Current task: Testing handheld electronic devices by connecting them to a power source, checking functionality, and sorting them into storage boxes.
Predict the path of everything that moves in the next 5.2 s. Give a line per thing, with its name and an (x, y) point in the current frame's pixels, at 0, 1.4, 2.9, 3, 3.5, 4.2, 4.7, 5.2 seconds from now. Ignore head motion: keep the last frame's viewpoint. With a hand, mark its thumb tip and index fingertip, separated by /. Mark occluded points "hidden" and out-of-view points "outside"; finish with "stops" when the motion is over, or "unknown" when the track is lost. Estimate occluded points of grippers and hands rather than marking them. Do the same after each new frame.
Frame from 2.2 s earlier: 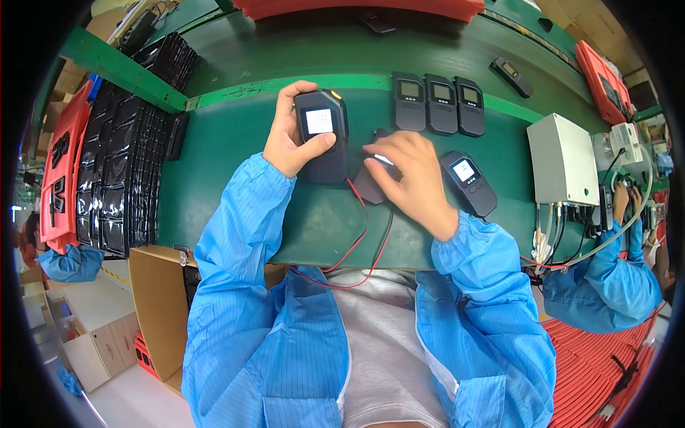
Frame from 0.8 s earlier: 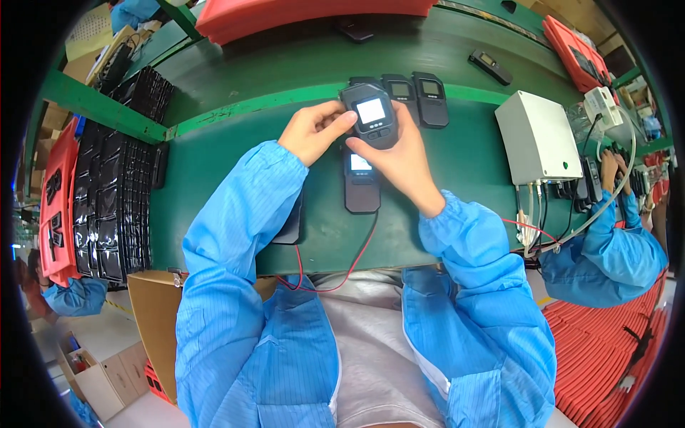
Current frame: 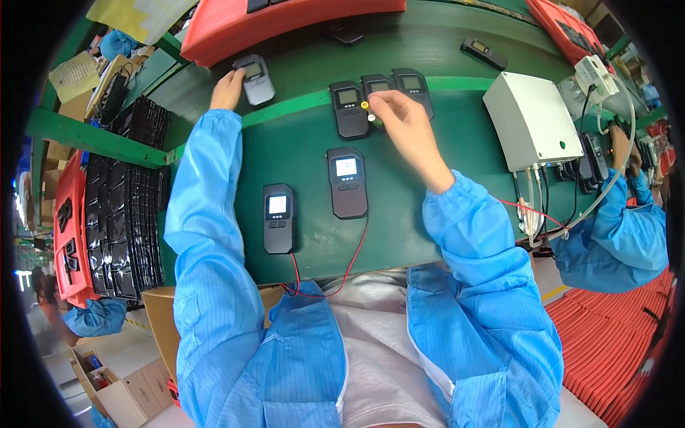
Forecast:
black handheld tester: (278, 218) (278, 218) (288, 216) (285, 215) (289, 213) (259, 246) stops
black handheld tester: (255, 80) (274, 93) stops
black handheld tester: (348, 109) (352, 106) (433, 128) (451, 165) (448, 170) stops
yellow wired dummy battery pair: (369, 111) (376, 128) hidden hidden hidden hidden hidden hidden
left hand: (245, 71)/(244, 75) (370, 159)/(335, 77) (296, 200)/(297, 169) (297, 221)/(291, 183) (316, 243)/(307, 206) (254, 286)/(232, 269) (251, 285)/(252, 277) (255, 286)/(256, 279)
right hand: (371, 102)/(371, 99) (358, 137)/(362, 87) (438, 131)/(422, 116) (454, 169)/(444, 149) (440, 181)/(445, 147) (341, 249)/(316, 230) (299, 258)/(282, 232) (298, 253)/(289, 228)

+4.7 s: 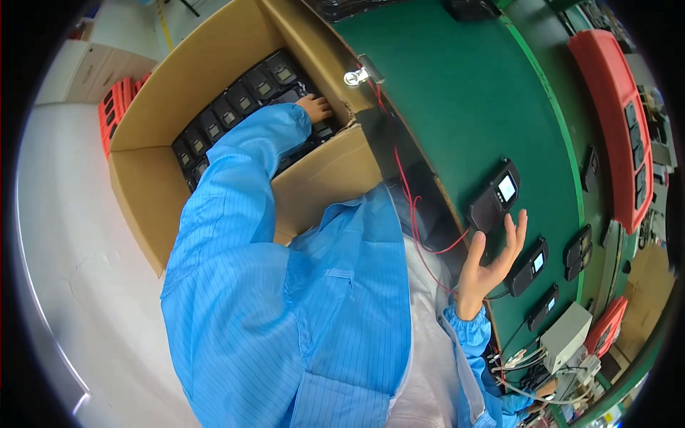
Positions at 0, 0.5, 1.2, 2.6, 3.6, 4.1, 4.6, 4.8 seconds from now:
black handheld tester: (496, 197) (496, 197) (496, 197) (488, 214) hidden hidden (478, 210) (476, 208)
black handheld tester: hidden hidden (282, 147) (581, 210) (577, 239) stops
black handheld tester: hidden hidden (283, 144) (594, 221) (592, 264) (580, 247) (578, 220) (588, 229)
black handheld tester: hidden hidden (281, 141) (600, 219) (597, 262) (587, 245) (582, 217) (590, 226)
left hand: (316, 115)/(325, 111) (315, 118)/(323, 115) (274, 137)/(284, 131) (571, 221)/(578, 183) (579, 260)/(595, 229) (579, 239)/(592, 208) (569, 207)/(580, 188) (570, 209)/(586, 204)
right hand: (480, 232)/(509, 214) (491, 234)/(518, 224) (493, 236)/(519, 227) (466, 227)/(482, 219) (446, 228)/(467, 216) (448, 231)/(472, 220) (463, 227)/(480, 215) (459, 227)/(477, 215)

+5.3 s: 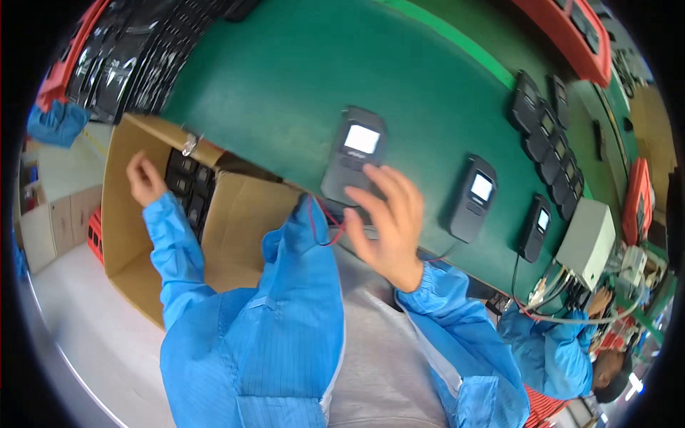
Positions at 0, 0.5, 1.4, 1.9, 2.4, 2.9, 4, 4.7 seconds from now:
black handheld tester: (473, 199) (473, 199) (473, 199) (473, 199) (473, 199) (473, 199) (473, 199) (460, 182)
black handheld tester: (524, 104) hidden hidden hidden hidden hidden (537, 136) (534, 154)
black handheld tester: (523, 98) hidden hidden hidden hidden hidden (519, 113) (518, 125)
black handheld tester: hidden hidden hidden hidden hidden (160, 169) (488, 103) (488, 103)
black handheld tester: hidden hidden hidden hidden hidden (158, 177) (450, 78) (451, 86)
black handheld tester: hidden hidden hidden hidden hidden (148, 193) (407, 41) (450, 49)
left hand: (149, 165)/(145, 156) (228, 223)/(211, 228) (220, 233)/(198, 243) (224, 233)/(205, 243) (219, 247)/(199, 251) (174, 183)/(154, 159) (409, 116)/(456, 82) (429, 119)/(470, 92)
right hand: (354, 213)/(353, 192) (387, 200)/(391, 182) (392, 197)/(404, 179) (394, 196)/(404, 178) (394, 195)/(402, 178) (384, 200)/(385, 187) (495, 135)/(516, 111) (451, 196)/(472, 175)

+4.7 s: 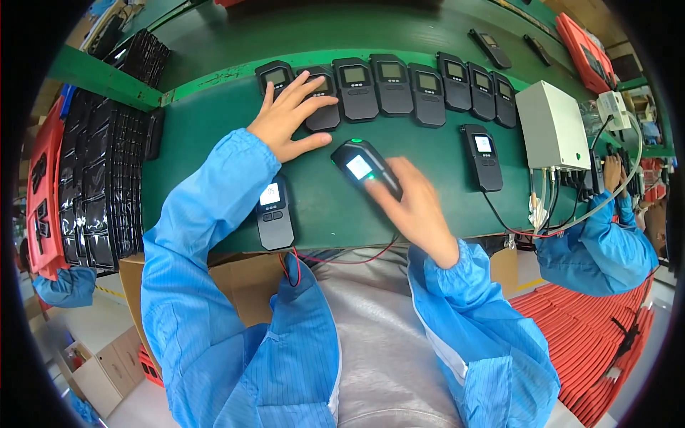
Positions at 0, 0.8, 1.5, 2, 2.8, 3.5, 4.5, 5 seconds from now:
black handheld tester: (367, 171) (418, 186) (314, 38) stops
black handheld tester: (276, 83) (297, 90) (297, 90) (330, 161) (350, 223) (378, 176) (397, 171) (394, 174)
green wired dummy battery pair: hidden hidden (405, 173) (364, 196) hidden hidden hidden hidden
left hand: (321, 138)/(335, 93) (413, 205)/(457, 145) (296, 62)/(282, 26) (327, 172)/(322, 102) (363, 260)/(333, 191) (212, 323)/(205, 321) (260, 343)/(240, 343) (245, 342)/(228, 335)
right hand: (370, 187)/(385, 156) (376, 202)/(383, 173) (405, 185)/(400, 176) (361, 205)/(373, 203) (353, 257)/(368, 232) (377, 181)/(380, 152) (403, 175)/(424, 138) (402, 175)/(418, 142)

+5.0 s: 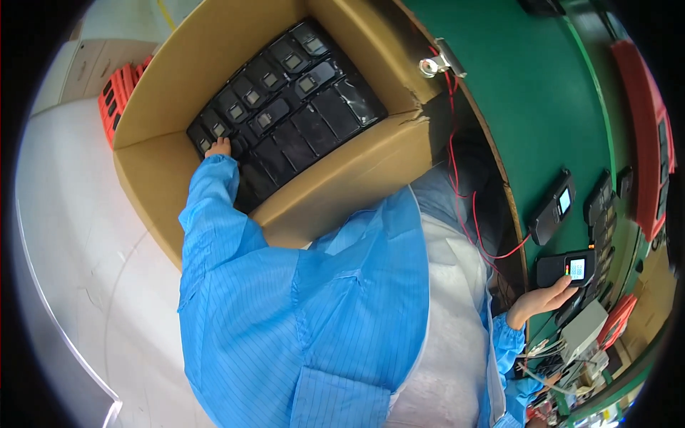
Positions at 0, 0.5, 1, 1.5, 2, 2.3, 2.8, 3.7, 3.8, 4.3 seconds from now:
black handheld tester: (552, 208) (552, 208) (552, 208) (552, 208) (552, 208) (539, 211) (583, 214) (632, 139) stops
black handheld tester: (565, 269) (562, 271) (553, 260) (543, 267) (563, 275) stops
black handheld tester: hidden hidden (334, 34) (583, 168) (601, 165) stops
black handheld tester: hidden hidden (314, 37) (589, 165) (593, 142) stops
black handheld tester: hidden hidden (295, 42) (585, 153) (556, 60) (579, 118) stops
left hand: (236, 162)/(227, 139) (277, 122)/(273, 94) (319, 59)/(326, 12) (580, 130)/(598, 169) (529, 65)/(568, 79) (551, 143)/(585, 136) (566, 239)/(588, 180) (615, 105)/(631, 100) (613, 101)/(630, 98) (289, 87)/(287, 67)
right hand: (571, 279)/(581, 271) (568, 283)/(573, 278) (565, 273)/(576, 268) (554, 277)/(567, 269) (555, 227)/(569, 215) (541, 201)/(565, 184) (558, 240)/(565, 212) (546, 224)/(559, 206) (549, 227)/(561, 209) (549, 234)/(560, 215)

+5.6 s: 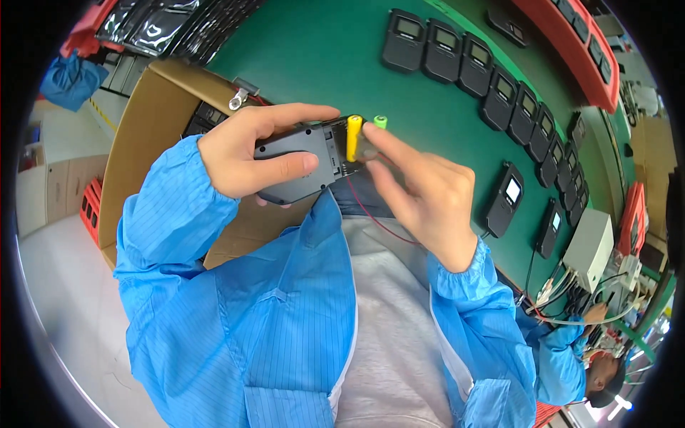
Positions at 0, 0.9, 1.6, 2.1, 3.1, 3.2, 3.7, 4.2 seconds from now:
black handheld tester: (549, 228) (549, 228) (549, 228) (549, 228) (535, 208) (540, 208) (524, 32) outside
black handheld tester: (305, 160) (380, 173) (414, 164) (415, 163) hidden hidden (429, 156) (429, 156)
yellow and green wired dummy battery pair: (362, 135) (423, 179) hidden hidden hidden hidden hidden hidden
left hand: (313, 163)/(336, 110) (421, 189)/(450, 135) (451, 169)/(441, 118) (451, 153)/(447, 113) (543, 220)/(543, 202) (547, 212)/(543, 195) (534, 29)/(516, 24) (397, 22)/outside
right hand: (379, 167)/(371, 127) (413, 197)/(438, 164) (437, 197)/(433, 194) (433, 208)/(435, 183) (551, 226)/(538, 204) (558, 226)/(552, 204) (526, 224)/(539, 214) (528, 225)/(543, 219)

